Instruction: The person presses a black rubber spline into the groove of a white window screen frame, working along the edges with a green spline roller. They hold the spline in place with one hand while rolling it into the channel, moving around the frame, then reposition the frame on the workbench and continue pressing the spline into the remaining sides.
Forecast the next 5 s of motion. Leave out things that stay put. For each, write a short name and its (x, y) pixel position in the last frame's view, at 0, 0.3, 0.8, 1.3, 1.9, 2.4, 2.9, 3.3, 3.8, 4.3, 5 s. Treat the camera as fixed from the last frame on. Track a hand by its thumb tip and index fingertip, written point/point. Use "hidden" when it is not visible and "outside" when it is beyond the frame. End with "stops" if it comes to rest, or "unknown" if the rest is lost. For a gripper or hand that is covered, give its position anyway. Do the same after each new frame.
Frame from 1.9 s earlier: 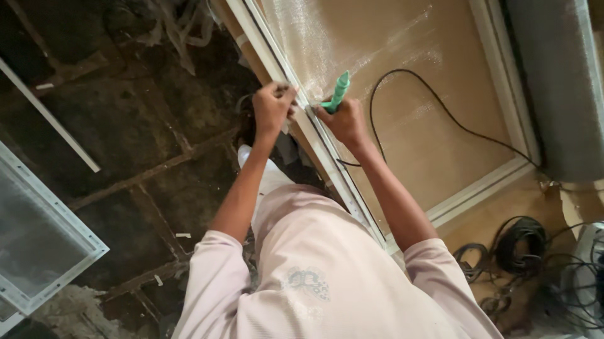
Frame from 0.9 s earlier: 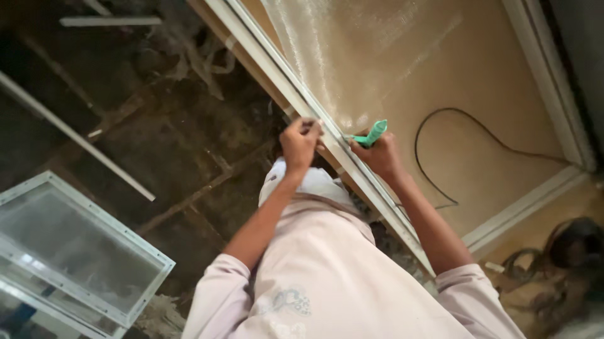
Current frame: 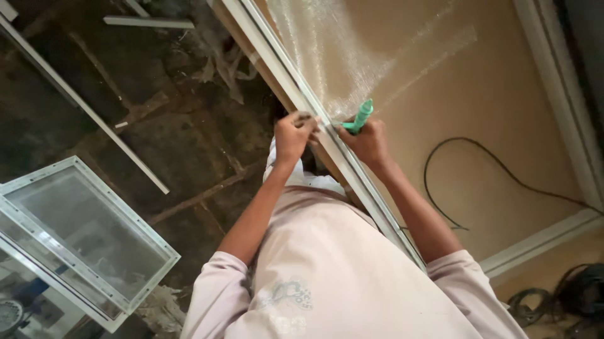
green spline roller: (361, 118) (364, 118) (367, 116) (367, 119) (469, 198) (451, 287) (480, 316) (435, 252) (411, 250) (400, 244) (378, 208)
black rubber spline cord: (464, 139) (464, 139) (464, 139) (464, 139) (464, 139) (458, 141) (437, 135) (429, 148) (417, 148) (413, 152) (415, 168)
left hand: (317, 118)/(316, 121) (305, 101)/(306, 105) (306, 103)/(307, 108) (305, 101)/(305, 104) (385, 218)/(390, 199) (394, 238)/(396, 222) (377, 152)/(370, 158) (377, 142)/(363, 138) (353, 141)/(346, 141) (349, 141)/(342, 144) (349, 143)/(347, 142)
right hand: (339, 129)/(344, 124) (341, 127)/(346, 124) (340, 123)/(344, 120) (342, 130)/(347, 127) (457, 181)/(455, 168) (445, 278)/(464, 266) outside/(488, 295) (429, 261)/(446, 235) (408, 255)/(413, 247) (400, 252)/(408, 250) (377, 216)/(385, 211)

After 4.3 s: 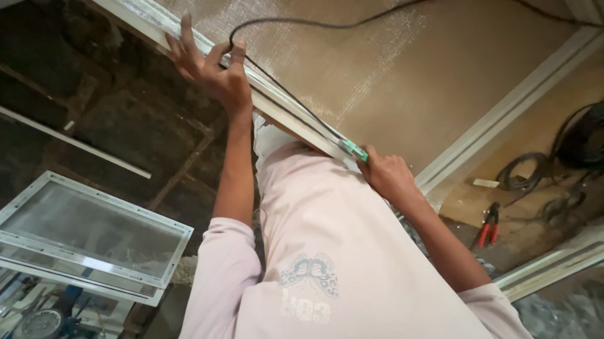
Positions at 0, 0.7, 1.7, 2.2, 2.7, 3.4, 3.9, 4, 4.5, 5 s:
green spline roller: (358, 152) (315, 117) (336, 129) (387, 169) (449, 206) (408, 195) (439, 208) (452, 209) (429, 174) (422, 175)
black rubber spline cord: (335, 26) (340, 50) (347, 16) (343, 16) (288, 7) (284, 2) (282, 1) (284, 0) (283, 4) (282, 7)
left hand: (242, 42)/(238, 50) (240, 44)/(237, 44) (229, 19)/(225, 29) (215, 21)/(214, 22) (195, 18)/(198, 28) (187, 20)/(189, 28) (186, 19)/(189, 23) (186, 19)/(188, 24) (188, 20)/(190, 28) (191, 23)/(193, 32)
right hand: (358, 161)/(369, 155) (316, 128)/(326, 118) (335, 139)/(345, 128) (385, 176)/(394, 169) (439, 208)/(449, 203) (391, 191)/(406, 182) (424, 198)/(430, 198) (435, 193)/(447, 192) (418, 167)/(436, 157) (413, 168)/(429, 158)

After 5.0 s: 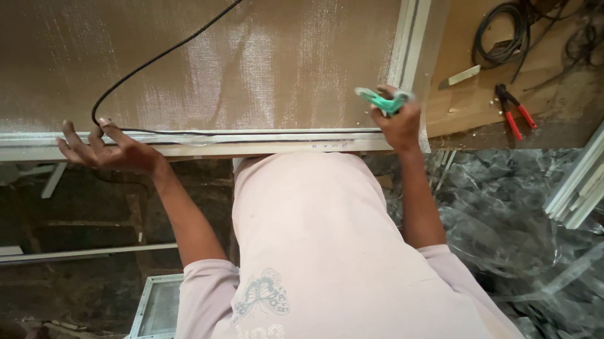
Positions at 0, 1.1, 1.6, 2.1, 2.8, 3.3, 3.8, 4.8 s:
green spline roller: (388, 105) (371, 87) (277, 66) (258, 77) (213, 81) (201, 85) (238, 91) (260, 124)
black rubber spline cord: (165, 54) (208, 16) (207, 2) (188, 2) (157, 14) (180, 12) (165, 25) (135, 29)
left hand: (96, 119)/(109, 124) (106, 108)/(106, 111) (81, 64)/(77, 68) (81, 96)/(77, 98) (79, 98)/(71, 99) (77, 91)/(51, 94) (109, 109)/(105, 115) (104, 115)/(104, 122)
right hand: (374, 105)/(382, 85) (357, 94)/(354, 90) (270, 82)/(275, 74) (266, 81)/(259, 75) (210, 77)/(204, 72) (209, 98)/(194, 84) (247, 105)/(241, 90) (266, 131)/(279, 120)

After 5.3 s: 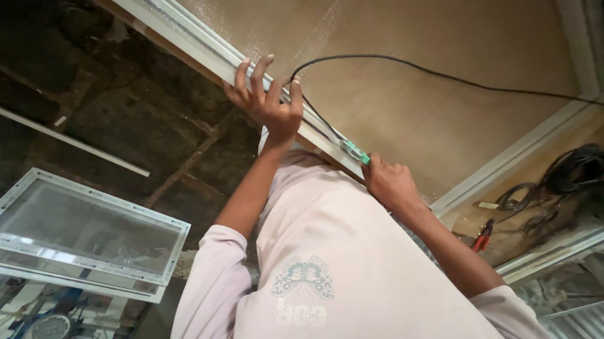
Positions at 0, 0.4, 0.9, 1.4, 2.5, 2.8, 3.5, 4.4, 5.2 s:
green spline roller: (359, 154) (351, 144) (390, 173) (370, 163) (348, 142) (345, 141) (354, 144) (356, 147) (355, 137)
black rubber spline cord: (392, 58) (392, 61) (397, 61) (396, 56) (432, 102) (459, 80) (387, 50) (380, 51) (377, 50)
left hand: (293, 81)/(291, 83) (294, 80)/(291, 82) (296, 81)/(292, 83) (300, 87)/(297, 87) (331, 105)/(336, 87) (320, 90)/(335, 71) (286, 51)/(281, 48) (289, 66)/(288, 62) (284, 51)/(282, 48)
right hand: (362, 166)/(375, 165) (352, 154)/(368, 155) (392, 183)/(400, 179) (374, 175)/(381, 163) (351, 154)/(359, 145) (349, 151)/(352, 143) (356, 154)/(365, 150) (361, 159)/(375, 155) (357, 147)/(370, 144)

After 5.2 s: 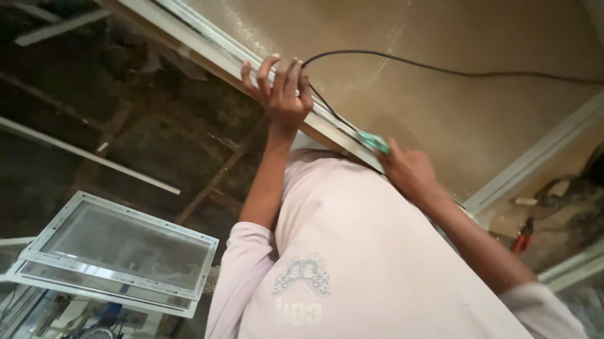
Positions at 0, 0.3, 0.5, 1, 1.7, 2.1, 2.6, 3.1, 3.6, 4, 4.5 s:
green spline roller: (376, 143) (414, 176) (404, 171) (372, 141) (358, 137) (357, 134) (342, 121) (364, 134) (359, 126) (416, 143) (377, 153)
black rubber spline cord: (392, 57) (400, 52) (412, 27) (382, 54) (378, 45) (379, 45) (378, 40) (379, 19) (384, 22) (389, 34) (389, 34)
left hand: (302, 67)/(300, 64) (303, 67)/(301, 66) (327, 71)/(321, 68) (294, 66)/(292, 69) (302, 68)/(296, 74) (300, 65)/(294, 70) (298, 64)/(292, 69) (280, 73)/(275, 60) (317, 77)/(302, 60) (335, 132)/(333, 118) (309, 84)/(298, 58)
right hand: (378, 153)/(391, 149) (414, 185)/(424, 180) (403, 180)/(416, 178) (373, 151)/(380, 133) (361, 148)/(368, 135) (362, 145)/(367, 132) (347, 135)/(354, 121) (366, 144)/(376, 130) (362, 139)/(372, 129) (401, 150)/(404, 146) (370, 164)/(370, 158)

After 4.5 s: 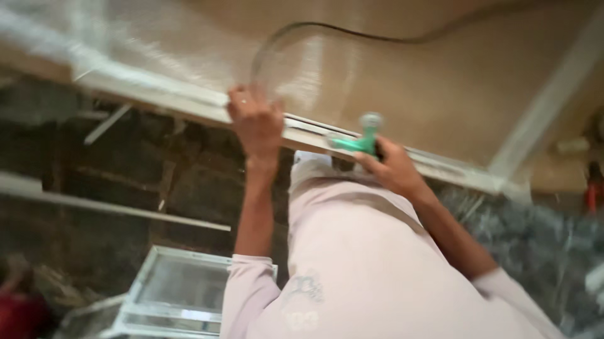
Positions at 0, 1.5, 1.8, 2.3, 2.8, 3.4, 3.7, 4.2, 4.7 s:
green spline roller: (363, 143) (452, 216) (449, 213) (507, 205) (535, 198) (530, 201) (530, 201) (529, 199) (532, 203)
left hand: (279, 101)/(260, 82) (458, 165)/(456, 160) (456, 164)/(453, 159) (460, 170)/(462, 164) (460, 218)/(465, 208) (451, 178)/(455, 173) (448, 181)/(454, 175) (451, 176)/(450, 173) (460, 217)/(457, 210)
right hand: (357, 156)/(359, 150) (448, 228)/(445, 215) (446, 224)/(443, 210) (497, 205)/(501, 200) (531, 195)/(530, 192) (524, 197)/(523, 195) (524, 197)/(523, 196) (524, 195)/(523, 193) (526, 199)/(527, 196)

